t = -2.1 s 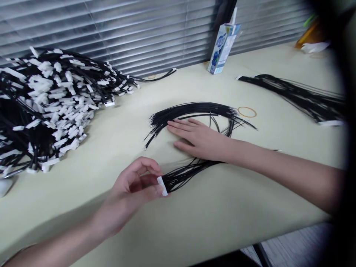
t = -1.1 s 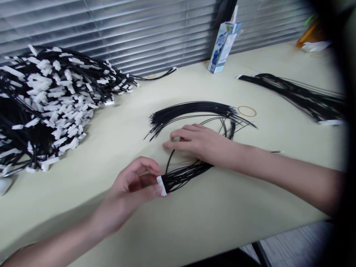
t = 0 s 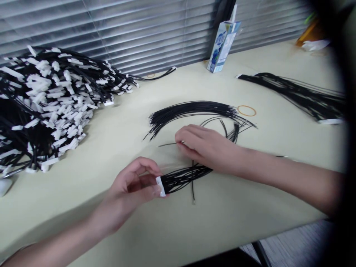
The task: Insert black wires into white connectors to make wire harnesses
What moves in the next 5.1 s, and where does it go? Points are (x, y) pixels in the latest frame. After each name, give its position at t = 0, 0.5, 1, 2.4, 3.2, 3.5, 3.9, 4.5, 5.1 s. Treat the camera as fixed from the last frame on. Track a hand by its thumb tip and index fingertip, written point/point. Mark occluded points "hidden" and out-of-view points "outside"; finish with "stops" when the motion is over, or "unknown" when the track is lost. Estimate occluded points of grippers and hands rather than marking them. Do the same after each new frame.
black wire harness with white connectors: (203, 169) (205, 163) (205, 164) (206, 162) (213, 158) (214, 158) (205, 150) (207, 152) (208, 152)
single black wire: (199, 126) (198, 132) (197, 132) (197, 133) (199, 133) (199, 134) (198, 134) (202, 133) hidden
left hand: (161, 186)/(159, 174) (156, 181)/(154, 168) (156, 181)/(152, 168) (156, 183)/(153, 170) (159, 184)/(153, 172) (159, 185)/(155, 174) (155, 178)/(152, 167) stops
right hand: (182, 146)/(181, 146) (180, 174)/(178, 176) (182, 172)/(181, 173) (178, 176)/(176, 176) (175, 180)/(171, 178) (171, 182)/(168, 180) (192, 196)/(184, 199) (191, 189)/(187, 191) (193, 187)/(187, 191)

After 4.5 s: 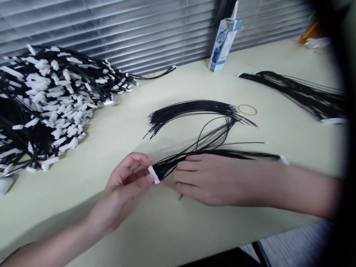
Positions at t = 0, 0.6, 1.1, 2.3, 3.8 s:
black wire harness with white connectors: (206, 152) (207, 152) (205, 152) (207, 156) (214, 158)
single black wire: (196, 171) (194, 163) (197, 157) (218, 138) (220, 138)
left hand: (153, 175)/(149, 166) (153, 175)/(150, 166) (154, 178)/(151, 168) (157, 181)/(152, 168) (159, 184)/(155, 170)
right hand: (190, 188)/(185, 191) (191, 186)/(185, 191) (185, 184)/(173, 190) (184, 176)/(178, 180) (176, 186)/(172, 185)

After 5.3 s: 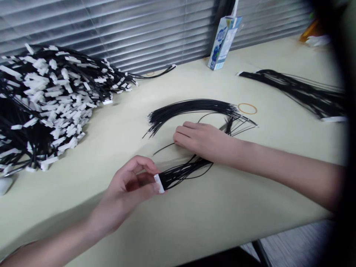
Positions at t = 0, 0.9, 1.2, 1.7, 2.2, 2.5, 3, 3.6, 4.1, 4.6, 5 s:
black wire harness with white connectors: (201, 162) (202, 170) (203, 167) (202, 161) (205, 157) (208, 157) (210, 154) stops
single black wire: (199, 121) (200, 124) (201, 124) (210, 128) (217, 130) (213, 130) (211, 132) (212, 132) (214, 132) (217, 134) (217, 134)
left hand: (159, 182)/(157, 171) (159, 182)/(157, 174) (158, 183)/(156, 173) (155, 179)/(149, 167) (154, 178)/(149, 165) (154, 177)/(149, 165) (155, 181)/(151, 169) (156, 180)/(153, 168) (155, 181)/(152, 168) (156, 182)/(152, 172) (156, 181)/(152, 172)
right hand: (185, 140)/(182, 143) (187, 149)/(185, 155) (184, 148)/(183, 149) (183, 154)/(175, 157) (182, 166)/(176, 167) (180, 171)/(173, 171) (176, 177)/(173, 178) (175, 175)/(175, 177) (174, 176)/(174, 178) (175, 183)/(172, 179) (178, 182)/(171, 179)

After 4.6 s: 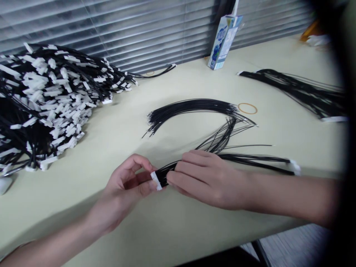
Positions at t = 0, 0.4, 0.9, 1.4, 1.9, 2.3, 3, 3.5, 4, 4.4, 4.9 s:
black wire harness with white connectors: (211, 154) (212, 154) (213, 154) (211, 153) (210, 153) (211, 153) (204, 153) (196, 153) (198, 159) (201, 155) (204, 153)
single black wire: hidden hidden hidden hidden hidden hidden hidden (198, 110) (202, 118) (210, 130) (210, 123)
left hand: (156, 182)/(151, 172) (156, 181)/(151, 172) (156, 182)/(150, 173) (155, 181)/(151, 172) (154, 181)/(150, 171) (156, 181)/(150, 172) (157, 183)/(152, 176) (156, 183)/(152, 176) (157, 180)/(152, 177) (153, 178)/(148, 165) (151, 176)/(147, 163)
right hand: (175, 183)/(171, 179) (177, 182)/(171, 179) (175, 184)/(170, 181) (171, 181)/(169, 177) (173, 179)/(172, 177) (174, 181)/(168, 178) (177, 145)/(166, 143) (178, 135)/(169, 128) (184, 144)/(183, 149) (178, 159)/(172, 161) (185, 163)/(184, 169)

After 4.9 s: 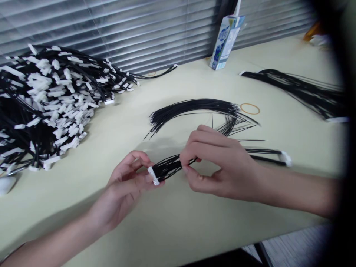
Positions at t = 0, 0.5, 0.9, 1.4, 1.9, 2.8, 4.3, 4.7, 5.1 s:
black wire harness with white connectors: (206, 154) (209, 153) (211, 154) (211, 154) (211, 154) (211, 154) (213, 153) (214, 158) (208, 160)
single black wire: (212, 124) (215, 125) (213, 125) (211, 125) (211, 125) (211, 125) (205, 127) hidden hidden
left hand: (153, 176)/(149, 163) (153, 176)/(150, 164) (154, 178)/(150, 165) (153, 177)/(149, 164) (154, 177)/(149, 165) (154, 177)/(149, 166) (158, 180)/(153, 172) (155, 182)/(149, 176) (135, 173)/(132, 171)
right hand: (187, 163)/(187, 169) (179, 170)/(178, 171) (178, 174)/(177, 175) (179, 174)/(177, 175) (182, 172)/(177, 172) (182, 173)/(176, 172) (171, 182)/(169, 181) (168, 187)/(165, 174) (171, 184)/(175, 172)

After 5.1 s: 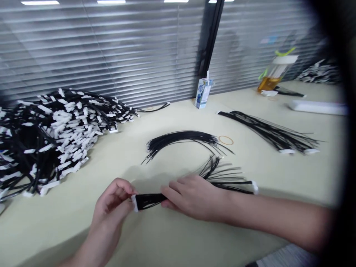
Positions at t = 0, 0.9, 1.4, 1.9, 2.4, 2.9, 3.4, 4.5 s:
black wire harness with white connectors: (197, 185) (205, 114) (328, 125) (261, 126) stops
short black wire bundle with white connector: hidden hidden hidden hidden hidden hidden (89, 95) (109, 32)
left hand: (135, 195)/(133, 193) (109, 167)/(105, 165) (109, 174)/(105, 167) (109, 178)/(107, 168) (107, 175)/(108, 170) (104, 184)/(104, 172) (104, 179)/(105, 173) (114, 178)/(112, 166)
right hand: (164, 205)/(168, 195) (199, 128)/(204, 125) (253, 118)/(258, 117) unknown

